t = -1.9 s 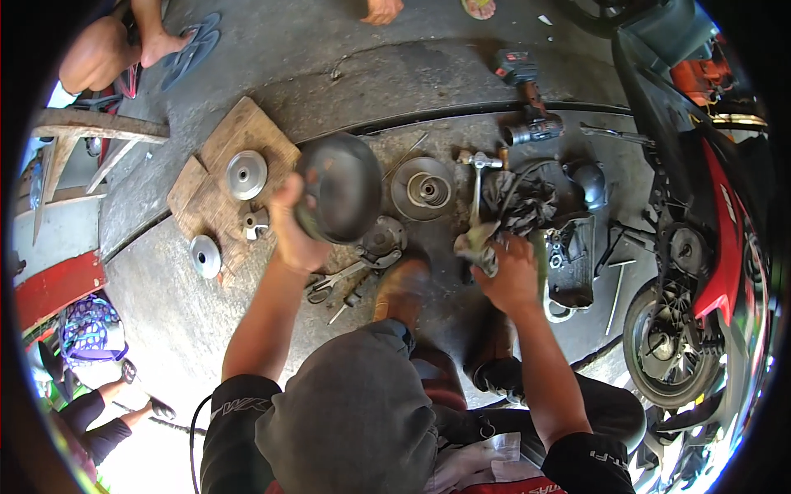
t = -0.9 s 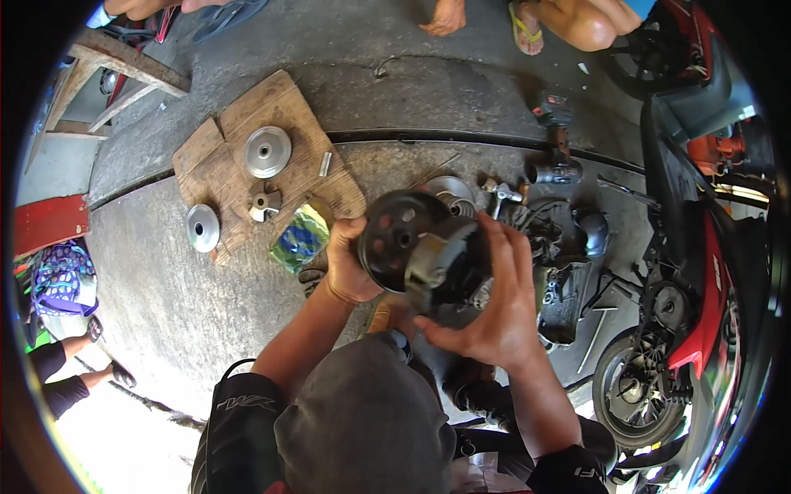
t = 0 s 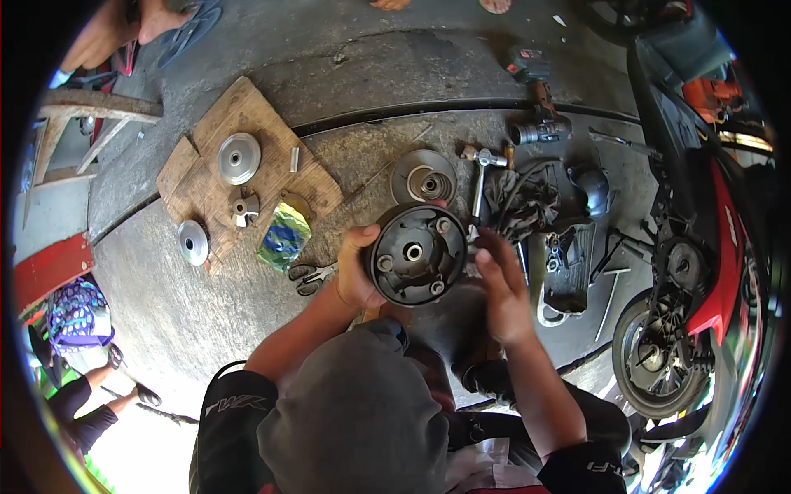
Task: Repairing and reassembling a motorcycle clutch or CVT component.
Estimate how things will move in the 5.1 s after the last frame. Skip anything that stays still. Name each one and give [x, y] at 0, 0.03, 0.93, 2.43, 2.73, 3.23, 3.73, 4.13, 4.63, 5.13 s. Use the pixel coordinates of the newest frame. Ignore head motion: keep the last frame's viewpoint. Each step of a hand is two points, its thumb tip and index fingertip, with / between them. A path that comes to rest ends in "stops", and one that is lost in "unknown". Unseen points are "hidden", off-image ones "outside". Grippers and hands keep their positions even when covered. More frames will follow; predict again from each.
dark clutch bell with holes: [415, 253] [418, 252] [432, 267] [350, 226] stops
round clutch shoe assembly: [418, 253] [421, 252] hidden hidden [627, 317] [525, 282] [567, 287] [593, 275] [586, 285] [532, 314]
small clutch spring: hidden hidden hidden hidden hidden hidden [574, 279] [587, 260] [580, 270] hidden
left hand: [370, 219]/[441, 208] [378, 221]/[439, 204] [442, 306]/[450, 223] unknown
right hand: [467, 260]/[486, 222] [475, 252]/[472, 230] [484, 247]/[428, 230] [621, 442]/[624, 303] [596, 341]/[642, 281] [546, 275]/[546, 265] [567, 287]/[572, 283] [583, 266]/[590, 265] [579, 285]/[583, 273] [544, 297]/[547, 292]

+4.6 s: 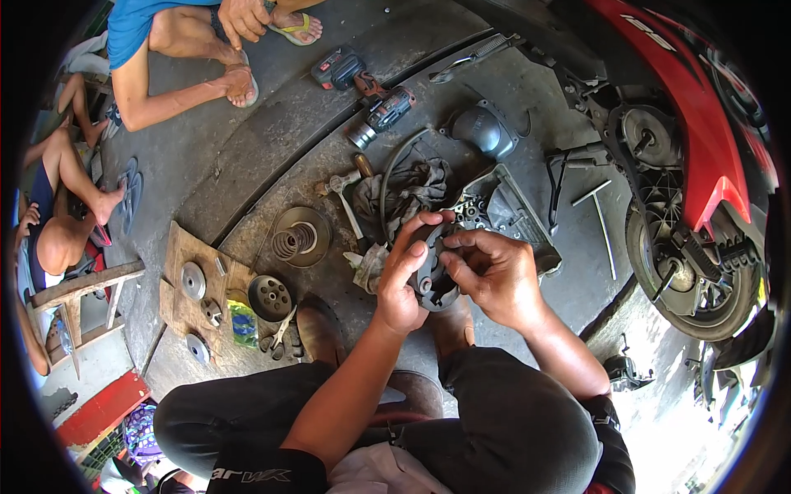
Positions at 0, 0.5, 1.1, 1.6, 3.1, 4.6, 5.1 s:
round clutch shoe assembly: [435, 266] [435, 313] [370, 281] [394, 287] [403, 284] [411, 291] [414, 291]
thin metal hook rod: [261, 239] [261, 239] [261, 239] [234, 246] [494, 303] [482, 307] [484, 307]
left hand: [414, 248]/[437, 215] [436, 277]/[451, 270] [377, 273]/[364, 254] [387, 274]/[381, 249] [426, 266]/[403, 224] [428, 280]/[420, 255] [426, 283]/[419, 260]
right hand: [450, 264]/[451, 246] [448, 288]/[447, 280] [331, 248]/[336, 238] [246, 242]/[241, 236] [554, 338]/[538, 323] [558, 323]/[544, 302] [544, 335]/[541, 323]

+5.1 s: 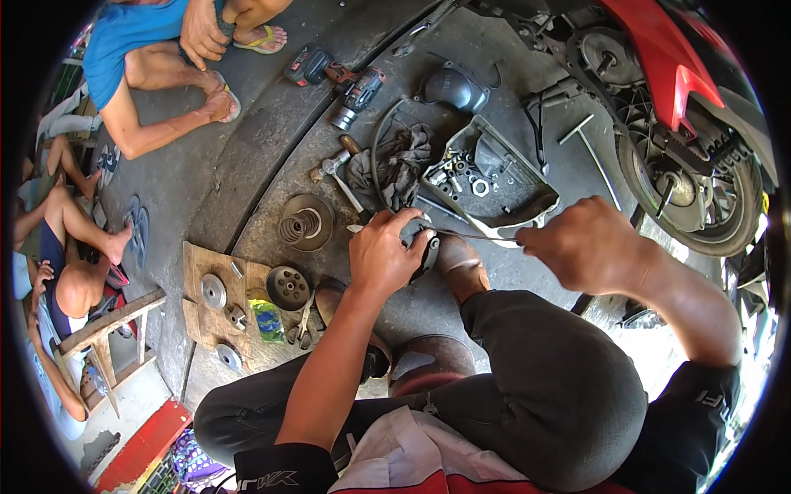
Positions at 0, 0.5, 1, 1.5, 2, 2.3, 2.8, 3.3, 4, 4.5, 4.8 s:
round clutch shoe assembly: [417, 245] [417, 251] [409, 256] [408, 256] [407, 255] [407, 258] [407, 248] [400, 253] [409, 240] stops
thin metal hook rod: [480, 237] [486, 223] [474, 243] [459, 237] [462, 240] [468, 240] [473, 241] [467, 246] [465, 247] [461, 246] [452, 243]
left hand: [426, 235]/[415, 215] [425, 240]/[413, 221] [423, 246]/[411, 229] [416, 238]/[408, 225] [415, 239]/[407, 225] [417, 241]/[410, 227] [419, 243]/[414, 226] [415, 245]/[405, 229] [421, 241]/[411, 220] [425, 247]/[421, 223] [422, 242]/[418, 216]
right hand: [546, 256]/[541, 247] [543, 221]/[531, 215] [513, 251]/[507, 256] [518, 258]/[515, 247] [522, 258]/[500, 240] [525, 257]/[506, 246] [520, 262]/[512, 252] [512, 266]/[504, 259] [507, 262]/[492, 272] [507, 267]/[489, 265] [489, 271]/[474, 263]

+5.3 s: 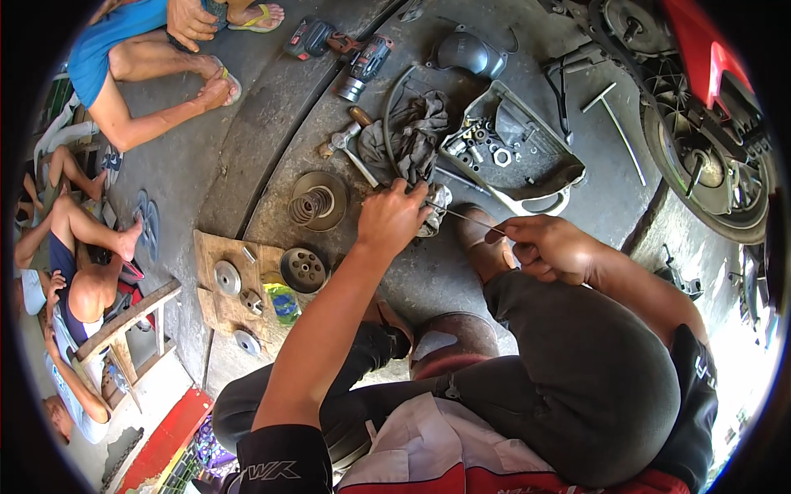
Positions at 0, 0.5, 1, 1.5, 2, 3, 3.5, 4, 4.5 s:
round clutch shoe assembly: [417, 216] [408, 244] [387, 240] [412, 222] [448, 204] [450, 180] [437, 190] [411, 210] [404, 215]
thin metal hook rod: [468, 219] [470, 220] [473, 211] [476, 202] [476, 202] [476, 202] [476, 202] [476, 202] [496, 234]
small clutch spring: hidden hidden hidden hidden [506, 172] [435, 223] hidden hidden hidden
left hand: [429, 212]/[422, 188] [432, 244]/[428, 220] [402, 234]/[395, 215] [420, 199]/[412, 192] [400, 167]/[428, 173] [407, 139]/[438, 138] [426, 171]/[426, 169] [412, 190]/[399, 180] [409, 198]/[393, 184]
right hand: [513, 239]/[492, 241] [543, 236]/[516, 219] [577, 228]/[554, 206] [528, 182]/[531, 171] [506, 175]/[500, 164] [456, 217]/[451, 203] [485, 187]/[482, 185] [511, 238]/[504, 225] [520, 232]/[517, 222]

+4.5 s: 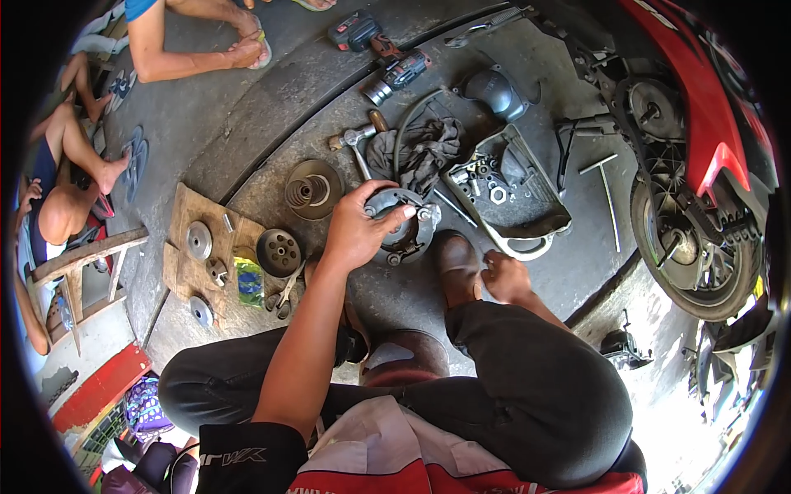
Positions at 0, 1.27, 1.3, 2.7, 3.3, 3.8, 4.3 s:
round clutch shoe assembly: [399, 225] [403, 229] [403, 229] [376, 250] [418, 249] [423, 236] [443, 229]
thin metal hook rod: [480, 263] [465, 237] [465, 237] [511, 236] [444, 208] stops
small clutch spring: hidden hidden hidden hidden hidden [498, 220] [428, 228]
left hand: [409, 210]/[396, 193] [419, 213]/[406, 197] [418, 213]/[407, 198] [391, 237]/[376, 224] [408, 189]/[409, 211] [397, 179]/[411, 203] [410, 178]/[432, 184]
right hand: [494, 268]/[493, 258] [512, 265]/[500, 248] [511, 265]/[498, 247] [525, 246]/[521, 236] [524, 227]/[522, 218] [505, 213]/[494, 215] [434, 239]/[436, 222]

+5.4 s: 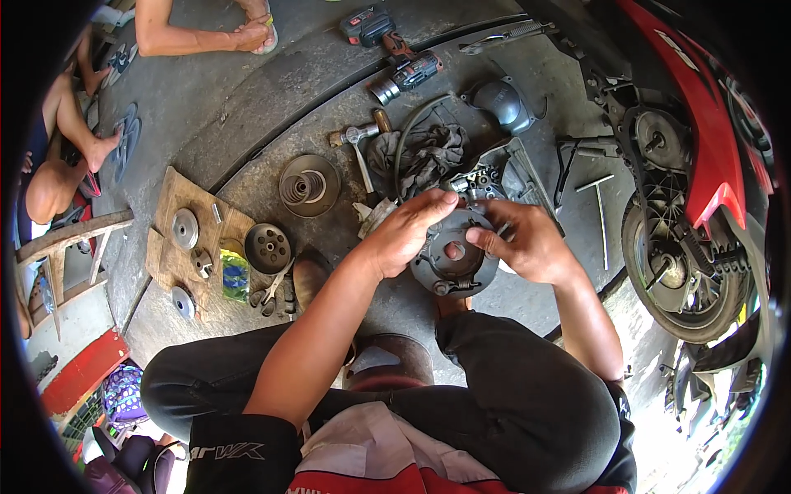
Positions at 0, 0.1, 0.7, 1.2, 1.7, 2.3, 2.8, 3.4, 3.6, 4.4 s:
round clutch shoe assembly: [452, 252] [449, 245] [375, 252] [386, 241] [387, 227] [383, 229] [388, 234] [389, 231] [389, 230] [390, 238]
thin metal hook rod: [439, 215] [439, 215] [439, 215] [468, 233] [561, 196] [465, 242] [458, 240] [455, 242] [457, 239] [460, 233]
left hand: [447, 187]/[466, 208] [426, 178]/[451, 201] [386, 234]/[378, 228] [398, 226]/[384, 211] [406, 214]/[391, 191] [395, 216]/[381, 195] [400, 223]/[390, 198] [407, 218]/[387, 196] [411, 217]/[390, 196] [408, 228]/[401, 202]
right hand: [474, 224]/[482, 209] [468, 227]/[472, 225] [458, 247]/[456, 230] [475, 243]/[474, 239] [550, 199]/[531, 204] [504, 266]/[494, 245] [499, 265]/[491, 252] [494, 265]/[483, 250] [502, 264]/[488, 250] [523, 254]/[503, 242]

